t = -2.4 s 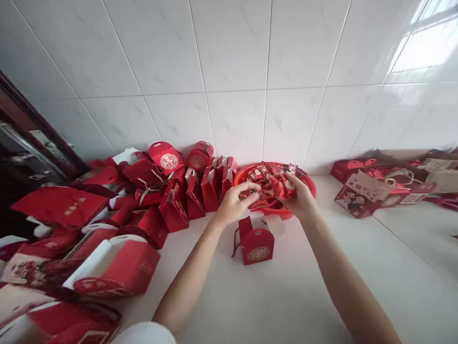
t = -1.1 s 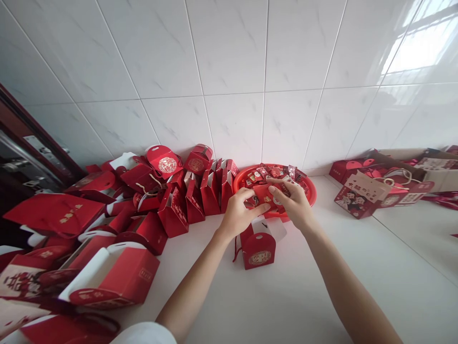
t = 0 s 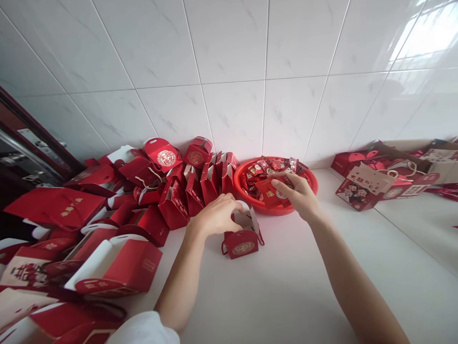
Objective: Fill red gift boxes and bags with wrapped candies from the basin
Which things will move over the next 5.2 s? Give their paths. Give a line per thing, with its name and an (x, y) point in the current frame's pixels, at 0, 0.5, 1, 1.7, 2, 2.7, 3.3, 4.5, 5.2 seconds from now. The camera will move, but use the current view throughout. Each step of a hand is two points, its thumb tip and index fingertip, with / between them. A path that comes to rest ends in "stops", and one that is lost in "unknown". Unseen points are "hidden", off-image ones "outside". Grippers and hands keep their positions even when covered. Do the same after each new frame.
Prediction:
small red gift box with gold emblem and cord handles: (242, 237) (256, 234) (265, 239) (265, 240) (265, 241) (265, 241) stops
handful of red wrapped candy packets: (277, 190) (271, 195) (271, 209) (268, 223) (267, 226) (268, 226) (268, 218) (272, 210) (266, 220)
left hand: (239, 229)/(246, 217) (239, 211)/(254, 214) (261, 237)/(270, 220) (259, 244)/(262, 215) (259, 244)/(263, 220) (258, 244)/(263, 220) (259, 244)/(265, 215) (259, 244)/(271, 225) (257, 244)/(260, 221)
right hand: (271, 179)/(266, 180) (269, 181)/(263, 182) (267, 198)/(264, 203) (266, 200)/(262, 205) (260, 216)/(257, 220) (264, 218)/(261, 224) (266, 200)/(269, 208) (265, 197)/(264, 198) (272, 214)/(266, 213)

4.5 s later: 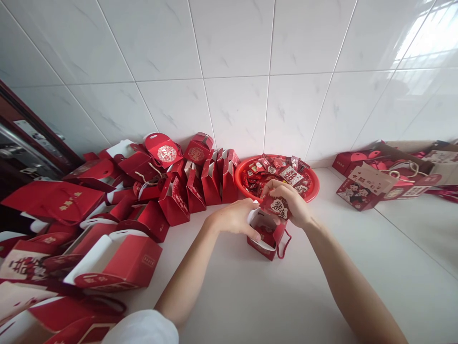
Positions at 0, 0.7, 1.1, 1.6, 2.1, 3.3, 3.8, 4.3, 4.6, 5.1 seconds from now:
small red gift box with gold emblem and cord handles: (266, 237) (264, 236) (264, 235) (269, 237) (266, 238) (265, 235) (268, 233) (274, 239) (275, 242) (278, 240)
handful of red wrapped candy packets: (276, 207) (268, 217) (265, 217) (268, 228) (268, 228) (268, 228) (268, 228) hidden hidden hidden
left hand: (260, 242)/(273, 223) (258, 242)/(261, 218) (258, 241)/(264, 213) (262, 240)/(266, 213) (260, 237)/(263, 220) (260, 239)/(265, 214) (262, 240)/(267, 207) (277, 244)/(269, 230) (272, 235)/(267, 218) (272, 232)/(267, 231)
right hand: (267, 194)/(267, 195) (273, 212)/(267, 211) (269, 212)/(260, 209) (288, 234)/(271, 213) (288, 229)/(276, 233) (274, 221)/(266, 222) (273, 223)/(274, 205) (278, 225)/(280, 224) (289, 221)/(289, 225) (290, 213)/(290, 224)

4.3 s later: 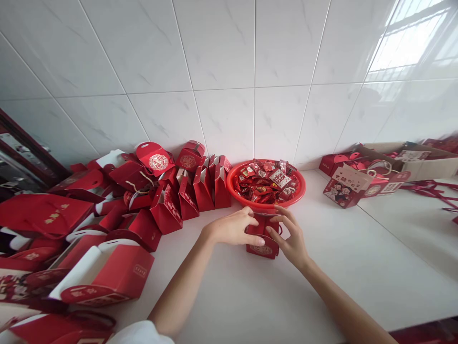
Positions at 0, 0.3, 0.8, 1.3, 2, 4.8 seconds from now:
small red gift box with gold emblem and cord handles: (263, 238) (265, 240) (267, 239) (266, 237) (262, 237) (390, 201)
left hand: (267, 243)/(260, 231) (263, 235)/(258, 220) (263, 233)/(258, 232) (264, 235)/(261, 222) (248, 213)/(252, 204) (242, 266)/(250, 261)
right hand: (268, 226)/(271, 224) (278, 221)/(279, 225) (279, 214)/(281, 224) (289, 219)/(286, 213) (273, 207)/(273, 206) (283, 230)/(276, 232)

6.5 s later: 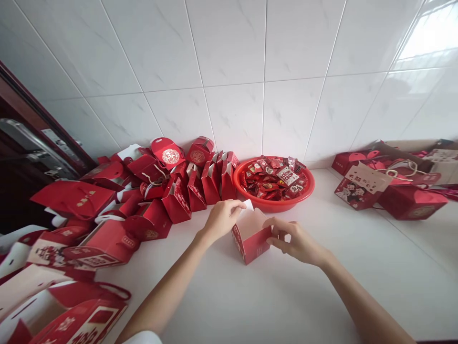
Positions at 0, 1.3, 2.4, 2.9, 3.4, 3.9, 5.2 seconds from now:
red gift box with arched sides and white flaps: (253, 236) (260, 234) (267, 238) stops
left hand: (241, 207)/(248, 210) (253, 227)/(252, 202) (260, 224)/(260, 205) (262, 216)/(263, 204) (262, 190)/(260, 190) (268, 199)/(266, 190) (262, 167)/(267, 173)
right hand: (267, 237)/(263, 232) (281, 233)/(270, 211) (292, 240)/(284, 221) (292, 235)/(286, 220) (288, 191)/(285, 192) (274, 176)/(275, 177) (282, 173)/(285, 171)

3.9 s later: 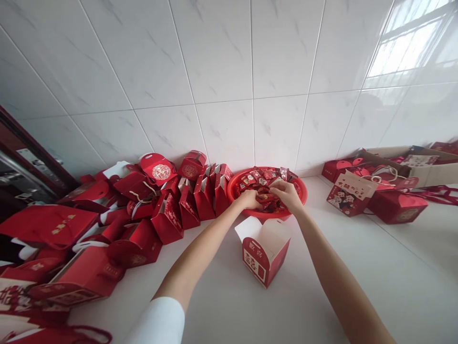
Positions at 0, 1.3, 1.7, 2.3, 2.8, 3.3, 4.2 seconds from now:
left hand: (263, 211)/(261, 201) (256, 180)/(260, 184) (262, 185)/(262, 183) (248, 188)/(252, 188) (247, 205)/(252, 201) (247, 187)/(252, 184) (265, 179)/(266, 180)
right hand: (268, 188)/(269, 189) (275, 185)/(278, 182) (275, 190)/(271, 174) (282, 176)/(283, 179) (280, 177)/(282, 180) (280, 178)/(281, 180) (277, 178)/(278, 178)

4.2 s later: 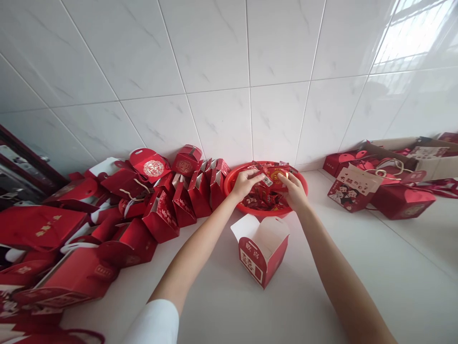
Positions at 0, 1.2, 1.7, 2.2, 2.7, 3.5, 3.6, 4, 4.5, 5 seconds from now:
left hand: (263, 175)/(264, 175) (256, 191)/(258, 185) (255, 182)/(253, 173) (249, 178)/(250, 173) (247, 180)/(250, 178) (251, 207)/(253, 205) (254, 208)/(254, 205) (256, 209)/(254, 205) (254, 213)/(254, 208) (262, 199)/(263, 192)

